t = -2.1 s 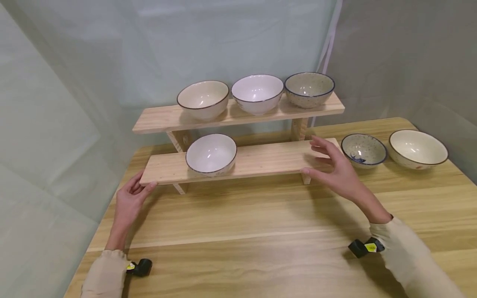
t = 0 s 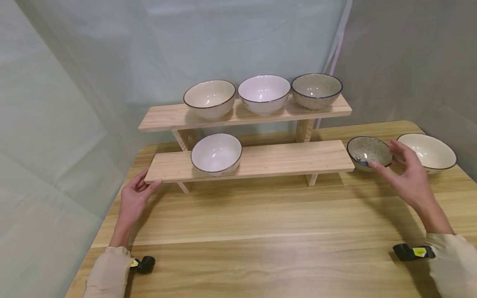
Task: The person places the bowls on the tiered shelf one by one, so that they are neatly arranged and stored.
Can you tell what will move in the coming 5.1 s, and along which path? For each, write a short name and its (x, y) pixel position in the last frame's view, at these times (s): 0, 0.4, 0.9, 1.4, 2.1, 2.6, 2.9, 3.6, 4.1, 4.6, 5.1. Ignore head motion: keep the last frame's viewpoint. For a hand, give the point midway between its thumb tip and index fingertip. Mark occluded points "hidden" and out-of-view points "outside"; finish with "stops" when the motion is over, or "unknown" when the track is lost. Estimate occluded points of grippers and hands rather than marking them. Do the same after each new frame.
small speckled gray bowl with blue motif: (370, 153) (370, 153) (370, 153) (370, 153) (370, 154) (369, 154) (369, 155) (371, 156) (374, 155) (377, 151) (381, 148)

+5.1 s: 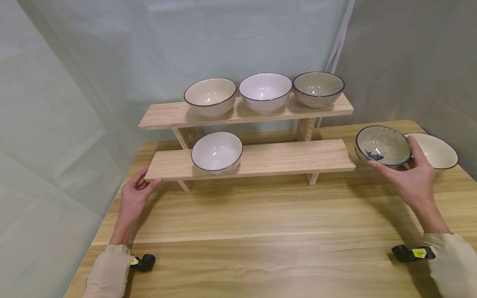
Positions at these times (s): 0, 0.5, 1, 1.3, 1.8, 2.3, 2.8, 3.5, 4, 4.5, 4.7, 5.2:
small speckled gray bowl with blue motif: (383, 147) (382, 145) (370, 144) (360, 144) (341, 146) (330, 147) (315, 147) (297, 150) (287, 151) (281, 153) (279, 153) (275, 153)
right hand: (383, 150) (380, 149) (372, 147) (362, 147) (343, 147) (331, 148) (316, 148) (297, 151) (287, 152) (281, 153) (280, 153) (274, 152)

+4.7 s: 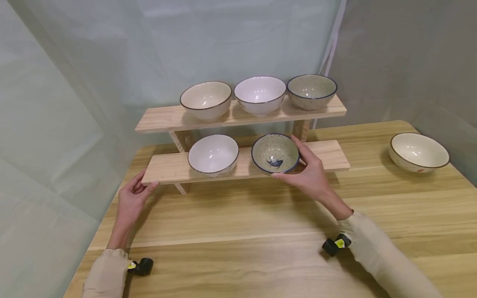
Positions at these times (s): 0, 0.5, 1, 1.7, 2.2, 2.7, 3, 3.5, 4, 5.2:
right hand: (275, 155) (270, 154) (268, 154) (266, 152) (266, 152) (270, 151) (276, 152) (295, 150) (317, 148) (368, 151)

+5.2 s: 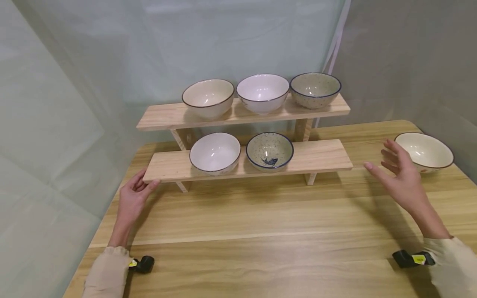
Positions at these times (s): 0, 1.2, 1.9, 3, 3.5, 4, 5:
right hand: (371, 151) (420, 156) (429, 157) (426, 156) (422, 159) (423, 155) (426, 156)

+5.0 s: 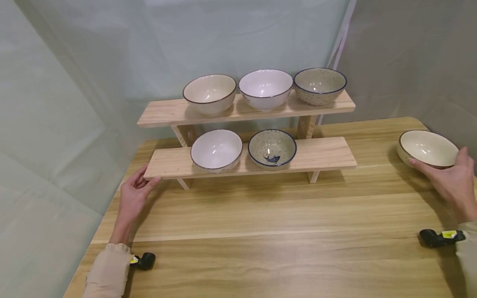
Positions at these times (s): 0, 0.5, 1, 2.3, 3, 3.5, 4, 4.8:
cream bowl with brown rim: (429, 151) (429, 150) (429, 150) (425, 147) (421, 146) (415, 143) (408, 142) (394, 143)
right hand: (433, 155) (433, 154) (433, 155) (429, 152) (428, 150) (422, 148) (415, 147) (394, 148)

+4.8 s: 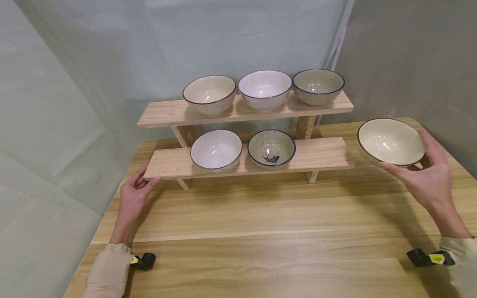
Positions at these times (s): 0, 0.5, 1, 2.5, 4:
cream bowl with brown rim: (391, 143) (380, 144) (368, 146) (337, 147) (328, 146)
right hand: (392, 148) (384, 149) (373, 150) (343, 151) (334, 147)

